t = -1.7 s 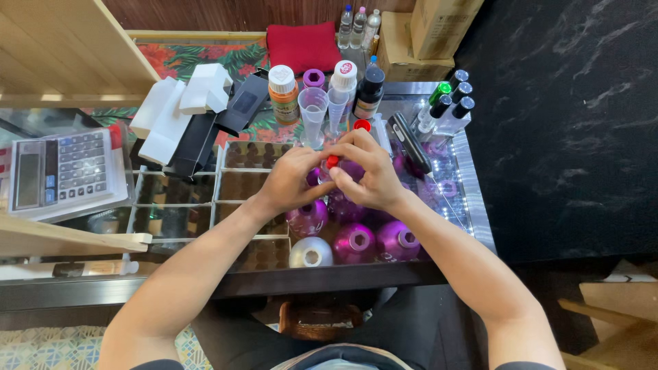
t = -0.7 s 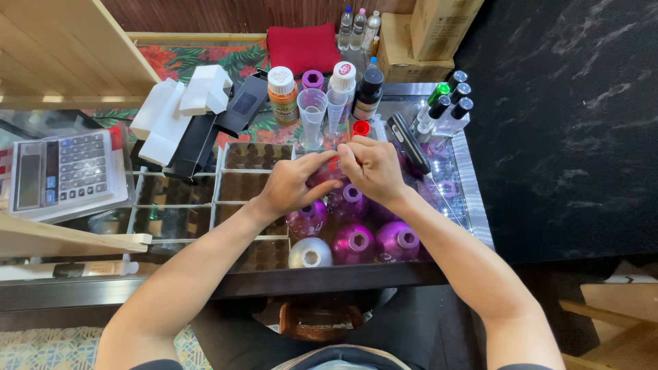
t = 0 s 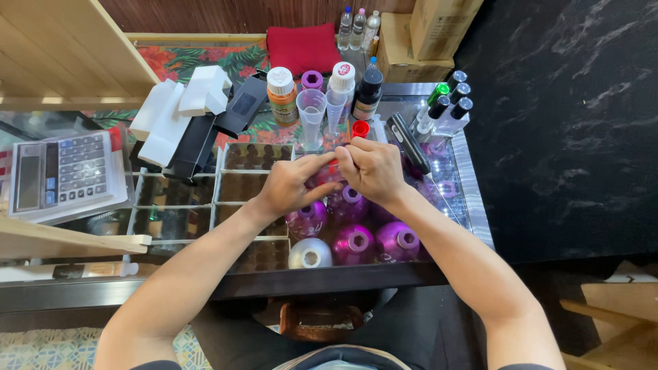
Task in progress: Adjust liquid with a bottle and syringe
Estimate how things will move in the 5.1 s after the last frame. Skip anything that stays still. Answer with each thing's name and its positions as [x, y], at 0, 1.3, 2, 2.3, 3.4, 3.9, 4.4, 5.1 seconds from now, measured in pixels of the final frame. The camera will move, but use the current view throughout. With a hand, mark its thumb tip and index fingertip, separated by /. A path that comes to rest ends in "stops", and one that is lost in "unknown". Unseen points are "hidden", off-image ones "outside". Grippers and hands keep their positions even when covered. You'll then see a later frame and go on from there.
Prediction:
clear perfume bottle with red sprayer: [329, 171] [319, 163] [318, 164] [317, 164] [317, 158] [317, 159] [317, 164] [317, 156]
red perfume cap: [360, 128] [355, 136] [353, 133] [348, 132] [340, 146] [340, 146] [342, 151] [339, 144]
left hand: [337, 185]/[338, 155] [336, 173]/[326, 151] [336, 174]/[325, 148] [336, 174]/[326, 148] [331, 166]/[327, 138] stops
right hand: [338, 150]/[357, 171] [351, 147]/[360, 141] [351, 143]/[357, 107] [340, 144]/[356, 124] [336, 148]/[347, 138] [347, 146]/[342, 135] [350, 134]/[352, 148] [346, 139]/[345, 139]

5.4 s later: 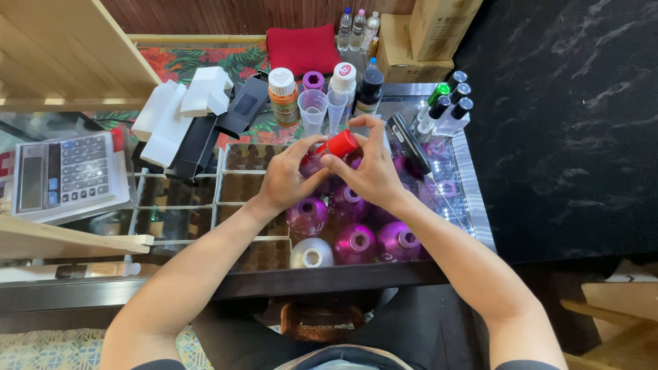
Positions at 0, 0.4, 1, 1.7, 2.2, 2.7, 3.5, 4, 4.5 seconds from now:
clear perfume bottle with red sprayer: [317, 153] [337, 157] [350, 159] [395, 86] [389, 92] [380, 96] [426, 83] stops
red perfume cap: [342, 143] [346, 123] [354, 125] [408, 65] [395, 62] [391, 67] [444, 55] stops
small clear measuring cylinder: [337, 112] [337, 112] [337, 112] [337, 112] [337, 112] [337, 112] [354, 105] [323, 139] [319, 139]
large clear measuring cylinder: [313, 114] [313, 114] [313, 114] [313, 114] [313, 114] [313, 114] [313, 114] [313, 114] [370, 100]
left hand: [334, 169]/[330, 137] [337, 168]/[330, 131] [344, 186]/[339, 136] [338, 183]/[340, 170] [363, 158]/[364, 137] [364, 147]/[363, 131] [321, 166]/[312, 144] [327, 162]/[316, 156] [324, 164]/[317, 152]
right hand: [327, 159]/[353, 127] [349, 138]/[351, 106] [343, 145]/[354, 105] [395, 79]/[410, 53] [386, 79]/[394, 56] [377, 83]/[395, 54] [350, 123]/[354, 116] [341, 135]/[344, 114] [363, 114]/[388, 81]

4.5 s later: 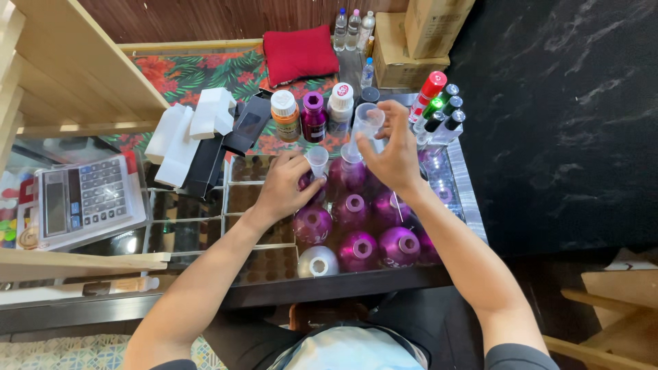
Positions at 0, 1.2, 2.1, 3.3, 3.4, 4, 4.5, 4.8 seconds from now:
small clear measuring cylinder: [318, 165] [315, 164] [284, 158] [293, 143] stops
large clear measuring cylinder: [363, 129] [389, 104] stops
orange bottle with label: [287, 122] [287, 122] [287, 122] [335, 160] [335, 163] [334, 169] [330, 175] [331, 175]
white screw cap: [283, 102] [283, 102] [283, 102] [339, 144] [338, 148] [337, 151] [332, 160] [333, 159]
left hand: [323, 181]/[316, 170] [322, 178]/[313, 170] [296, 176]/[278, 174] [299, 164]/[292, 162] [300, 163]/[294, 159] [337, 194]/[325, 157] [336, 193]/[328, 166] [337, 194]/[329, 166]
right hand: [358, 135]/[380, 106] [384, 108]/[408, 78] [299, 133]/[285, 107] [328, 158]/[341, 127] [327, 161]/[339, 131] [324, 165]/[341, 136] [320, 173]/[334, 147] [318, 173]/[332, 147]

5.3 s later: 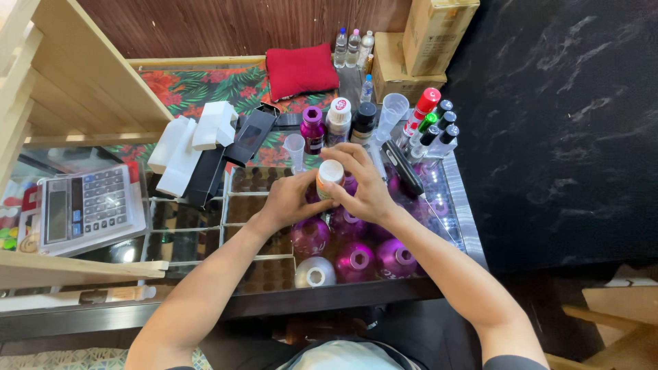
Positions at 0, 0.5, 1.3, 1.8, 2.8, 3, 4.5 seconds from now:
white screw cap: [331, 172] [330, 172] [330, 170] [329, 170] [338, 167] [357, 157] hidden
translucent inner bottle plug: hidden hidden hidden hidden hidden [331, 171] [345, 172]
right hand: [323, 183]/[323, 152] [332, 184]/[324, 154] [323, 183]/[330, 147] [333, 181]/[336, 147] [331, 177]/[343, 139] [356, 161]/[350, 136] [327, 175]/[347, 160]

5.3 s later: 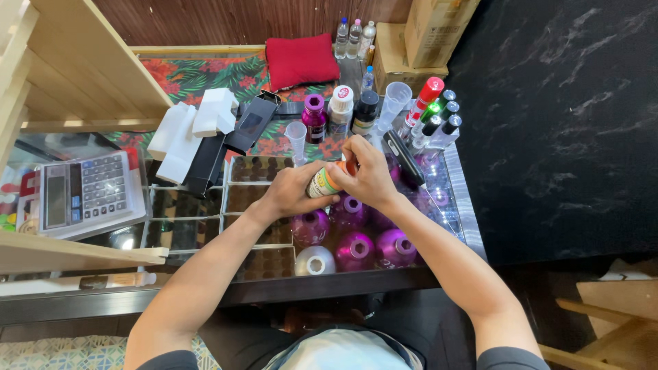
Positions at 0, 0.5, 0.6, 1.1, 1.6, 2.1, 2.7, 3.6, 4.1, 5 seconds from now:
white screw cap: hidden hidden hidden hidden hidden hidden [351, 161] [343, 149] stops
translucent inner bottle plug: [350, 166] [350, 165] [350, 164] [351, 162] [333, 158] [331, 157] [336, 150] [342, 147] stops
plastic syringe with long needle: [377, 145] [377, 145] [377, 145] [377, 145] [377, 145] [377, 145] hidden hidden [376, 146] [380, 129]
left hand: [338, 198]/[332, 171] [338, 200]/[331, 174] [338, 200]/[332, 174] [338, 195]/[328, 165] [337, 190]/[330, 156] stops
right hand: [327, 163]/[348, 160] [326, 167]/[347, 169] [325, 166]/[347, 169] [326, 164]/[348, 153] [335, 165]/[333, 164] [334, 165]/[331, 166] [339, 156]/[337, 158] [348, 158]/[342, 147] [369, 156]/[380, 144] [390, 127]/[402, 102]

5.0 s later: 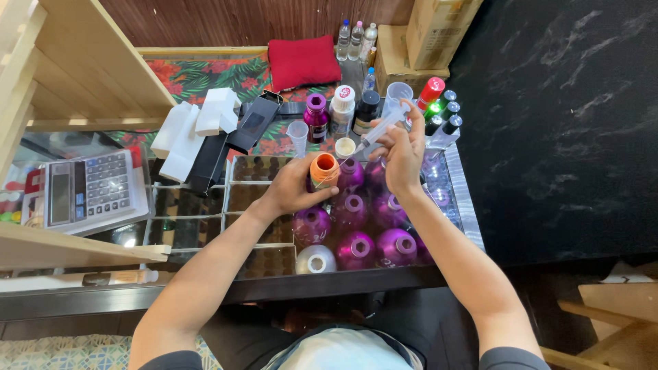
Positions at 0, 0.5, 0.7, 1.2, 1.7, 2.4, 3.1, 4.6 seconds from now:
plastic syringe with long needle: [381, 128] [401, 119] [402, 124] [382, 135] [381, 138] [379, 141] [383, 143] [386, 142]
right hand: [392, 126]/[404, 102] [416, 121]/[435, 97] [422, 117]/[435, 95] [411, 120]/[393, 108] [407, 124]/[383, 120] [407, 124]/[382, 128] [413, 126]/[383, 131] [418, 124]/[383, 133]

